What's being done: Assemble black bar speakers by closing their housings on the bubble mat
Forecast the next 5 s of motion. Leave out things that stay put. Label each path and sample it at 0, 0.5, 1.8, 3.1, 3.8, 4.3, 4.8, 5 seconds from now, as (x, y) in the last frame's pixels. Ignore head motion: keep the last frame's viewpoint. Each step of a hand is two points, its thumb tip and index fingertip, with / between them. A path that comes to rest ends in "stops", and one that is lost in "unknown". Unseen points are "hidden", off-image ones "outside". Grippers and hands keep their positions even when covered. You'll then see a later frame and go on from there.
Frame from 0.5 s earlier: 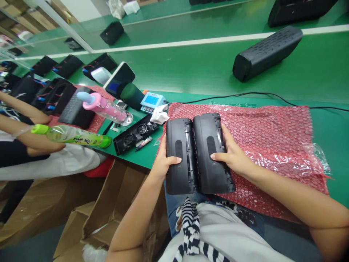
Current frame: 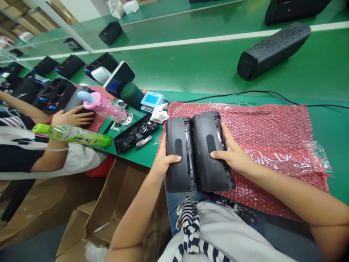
left hand: (180, 156)/(170, 131) (180, 156)/(170, 131) (179, 156)/(171, 130) (179, 156)/(169, 130) (179, 156)/(169, 130) (178, 150)/(168, 131) stops

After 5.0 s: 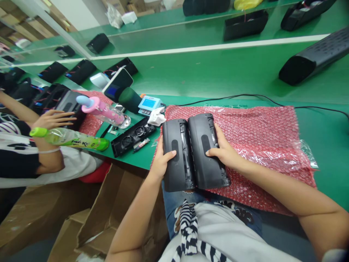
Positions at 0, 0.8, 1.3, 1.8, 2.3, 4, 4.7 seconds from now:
black bar speaker with cover: (178, 155) (178, 156) (181, 155) (211, 146) (211, 144) (211, 149) (211, 149)
black curved speaker cover: (208, 151) (210, 153) (213, 152) (248, 151) (246, 149) (248, 154) (247, 154)
left hand: (175, 150)/(166, 133) (180, 142)/(166, 134) (176, 149)/(170, 133) (210, 136)/(201, 121) (212, 135)/(202, 114) (199, 122)/(197, 118) (202, 128)/(202, 119)
right hand: (207, 152)/(213, 122) (196, 141)/(202, 118) (212, 138)/(214, 120) (256, 134)/(259, 116) (251, 138)/(257, 116) (263, 127)/(267, 124) (259, 127)/(260, 122)

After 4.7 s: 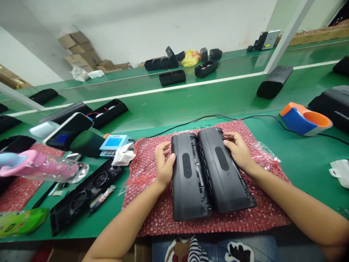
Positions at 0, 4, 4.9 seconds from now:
black bar speaker with cover: (189, 175) (205, 164) (189, 175)
black curved speaker cover: (225, 169) (255, 157) (223, 167)
left hand: (174, 154)/(172, 145) (223, 208)/(233, 196) (181, 201)/(171, 170)
right hand: (224, 140)/(223, 135) (256, 150)/(244, 141) (210, 156)/(216, 135)

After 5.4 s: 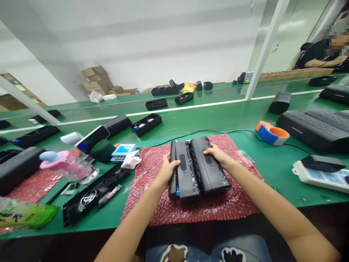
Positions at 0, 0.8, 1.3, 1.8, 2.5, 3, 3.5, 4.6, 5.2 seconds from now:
black curved speaker cover: (210, 165) (228, 160) (225, 158) stops
left hand: (179, 160)/(171, 151) (183, 162)/(177, 153) (181, 165)/(176, 157) (184, 164)/(177, 155) (181, 161)/(176, 156) (183, 161)/(177, 156) (182, 161)/(177, 156) (182, 161)/(176, 155) (180, 161)/(171, 153)
right hand: (205, 152)/(205, 145) (226, 156)/(223, 148) (185, 163)/(185, 158) (183, 157)/(184, 157) (186, 164)/(184, 160) (185, 164)/(184, 159) (184, 168)/(183, 158) stops

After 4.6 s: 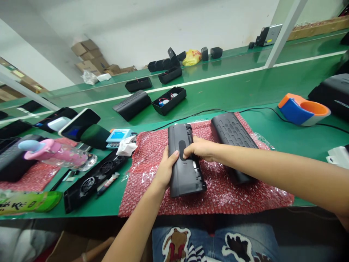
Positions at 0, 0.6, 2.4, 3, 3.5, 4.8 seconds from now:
black bar speaker with cover: (185, 160) (186, 159) (193, 160) (194, 154) (208, 85) (254, 62)
open speaker body with wiring: (169, 100) (169, 100) (169, 100) (169, 100) (169, 100) (202, 83)
right hand: (182, 157)/(183, 147) (183, 157)/(183, 146) (179, 144)/(182, 143) (181, 141)/(187, 127) (213, 76)/(208, 80) (244, 142)/(238, 139)

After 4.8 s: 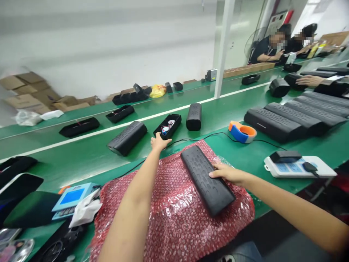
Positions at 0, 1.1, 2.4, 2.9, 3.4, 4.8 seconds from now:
black curved speaker cover: (207, 179) (183, 196) (139, 170) (124, 186) (146, 174) (149, 171)
open speaker body with wiring: (167, 127) outside stops
left hand: (171, 140)/(160, 134) outside (132, 160)/(145, 135) (141, 176)/(136, 132) (146, 153)/(148, 135) (146, 153)/(148, 134)
right hand: (209, 176)/(206, 169) (190, 187)/(194, 165) (146, 163)/(163, 130) (145, 171)/(163, 129) (148, 151)/(160, 134) (149, 151)/(162, 133)

